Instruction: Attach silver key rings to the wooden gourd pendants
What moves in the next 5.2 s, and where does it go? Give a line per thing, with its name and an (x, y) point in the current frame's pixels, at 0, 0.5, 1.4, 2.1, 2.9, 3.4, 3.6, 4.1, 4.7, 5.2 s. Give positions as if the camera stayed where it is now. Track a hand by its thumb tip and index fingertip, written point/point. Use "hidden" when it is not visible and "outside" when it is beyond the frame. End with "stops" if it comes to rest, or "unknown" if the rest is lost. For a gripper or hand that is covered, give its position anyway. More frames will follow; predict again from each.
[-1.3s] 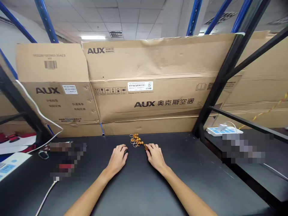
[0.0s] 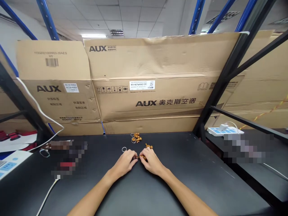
wooden gourd pendant: (142, 157) (141, 157) (144, 157) (142, 156) (143, 158) (143, 157) (143, 157) (145, 151) hidden hidden
wooden gourd pendant: (138, 139) (138, 139) (138, 139) (138, 139) (138, 139) (138, 139) (138, 139) (138, 139) (138, 139) (141, 154)
silver key ring: (136, 157) (137, 158) (138, 160) (138, 157) (137, 157) (137, 159) (137, 157) hidden hidden (128, 150)
silver key ring: (134, 141) (134, 141) (134, 141) (134, 141) (134, 141) (134, 141) (134, 141) (134, 141) (134, 140) (138, 157)
left hand: (137, 159)/(137, 160) (137, 157)/(138, 158) (140, 164)/(139, 163) (139, 161)/(139, 162) (137, 159)/(137, 160) (139, 162)/(138, 163) (137, 159)/(138, 162) (131, 153)/(131, 154) (133, 151)/(137, 144) (138, 162)/(141, 159)
right hand: (141, 156)/(141, 158) (142, 155)/(142, 157) (142, 155)/(141, 158) (143, 154)/(141, 156) (140, 157)/(139, 159) (141, 155)/(140, 157) (141, 155)/(139, 158) (147, 149)/(145, 148) (146, 150)/(143, 149) (144, 155)/(139, 149)

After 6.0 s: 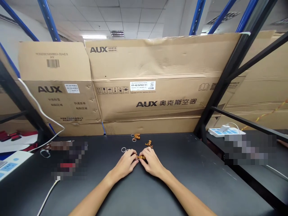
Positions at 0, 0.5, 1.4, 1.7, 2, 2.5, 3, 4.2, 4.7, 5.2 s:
wooden gourd pendant: (142, 157) (142, 157) (143, 157) (142, 158) (143, 153) (141, 153) (147, 148) hidden hidden hidden
wooden gourd pendant: (137, 138) (137, 138) (137, 138) (137, 138) (137, 138) (137, 138) (137, 138) (139, 158) stops
silver key ring: (137, 158) (137, 157) (138, 158) (138, 159) (140, 160) hidden hidden (125, 148) stops
silver key ring: (134, 140) (134, 140) (134, 140) (134, 140) (134, 140) (134, 140) (134, 140) (136, 158) stops
left hand: (138, 160)/(137, 162) (138, 159)/(138, 161) (138, 159)/(137, 162) (138, 160)/(137, 163) (139, 162)/(140, 165) (131, 153)/(132, 153) (137, 150)/(138, 144) (137, 160)/(137, 161) (137, 162)/(136, 163) (136, 160)/(137, 162)
right hand: (141, 159)/(140, 158) (141, 158)/(140, 158) (142, 158)/(141, 157) (141, 158)/(140, 157) (144, 154)/(144, 154) (144, 154)/(141, 151) (147, 151)/(144, 148) (141, 158)/(140, 160) stops

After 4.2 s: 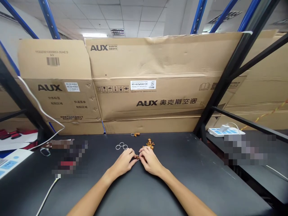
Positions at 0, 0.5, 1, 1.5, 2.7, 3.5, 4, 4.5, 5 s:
wooden gourd pendant: (139, 157) (139, 157) (139, 156) (141, 158) (141, 157) (142, 156) (143, 153) (144, 152) hidden
silver key ring: (136, 157) (136, 157) (136, 156) (137, 157) (137, 157) (137, 157) (135, 157) (127, 148) (118, 147)
left hand: (136, 159)/(136, 159) (137, 161)/(135, 162) (136, 159)/(136, 161) (138, 161)/(136, 162) (138, 159)/(136, 163) (138, 160)/(138, 163) (136, 158)/(136, 160) (127, 149)/(127, 150) (136, 145)/(136, 140)
right hand: (141, 156)/(140, 159) (142, 155)/(141, 158) (142, 155)/(141, 158) (140, 159)/(140, 160) (140, 157)/(140, 159) (141, 155)/(141, 158) (143, 152)/(143, 154) (144, 152)/(143, 151) (144, 150)/(144, 149)

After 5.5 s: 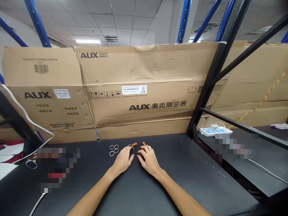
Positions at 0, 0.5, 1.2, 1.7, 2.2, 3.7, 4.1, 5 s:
wooden gourd pendant: (134, 145) (135, 161) (134, 163) (134, 162) (134, 161) (137, 159) (136, 158) hidden
silver key ring: (130, 146) (130, 160) (129, 163) (129, 163) (129, 161) (127, 160) hidden hidden
left hand: (133, 155)/(134, 148) (129, 165)/(133, 159) (130, 164)/(129, 167) (130, 164)/(129, 167) (129, 164)/(131, 168) (127, 162)/(128, 165) (119, 156)/(122, 150) (127, 162)/(127, 155)
right hand: (140, 155)/(138, 153) (136, 161)/(135, 159) (135, 163)/(133, 162) (135, 163)/(133, 161) (136, 161)/(134, 160) (138, 158)/(137, 157) (138, 159)/(136, 155) (137, 160)/(134, 155)

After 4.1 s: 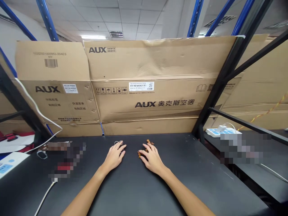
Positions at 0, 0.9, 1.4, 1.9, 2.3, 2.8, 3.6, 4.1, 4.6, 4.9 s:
silver key ring: hidden hidden (118, 150) (118, 150) (118, 150) (123, 152) (131, 156) (132, 155) (132, 153) (132, 155)
left hand: (124, 151)/(126, 146) (131, 158)/(131, 151) (135, 166)/(137, 154) (136, 165)/(137, 154) (135, 165)/(137, 154) (134, 162)/(135, 153) (130, 157)/(133, 159) (132, 158)/(131, 160) (132, 152)/(131, 156) (133, 154)/(131, 158)
right hand: (143, 155)/(140, 151) (142, 156)/(138, 151) (138, 163)/(136, 151) (138, 163)/(136, 152) (138, 164)/(136, 153) (147, 151)/(145, 148) (141, 157)/(137, 155) stops

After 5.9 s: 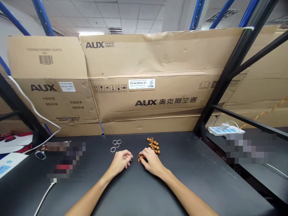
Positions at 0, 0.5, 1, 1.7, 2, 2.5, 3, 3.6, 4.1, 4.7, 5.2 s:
silver key ring: (132, 157) (132, 154) (136, 156) (136, 156) (135, 156) (136, 156) (136, 156) (136, 156) (137, 156) (137, 159) (137, 161)
left hand: (133, 155)/(132, 158) (134, 155)/(130, 158) (136, 156)/(135, 159) (137, 157)/(134, 160) (137, 157)/(135, 160) (137, 158)/(135, 161) (138, 159)/(137, 162) (138, 158)/(136, 161) (137, 158)/(137, 162) (138, 160)/(137, 164) (138, 162)/(135, 166)

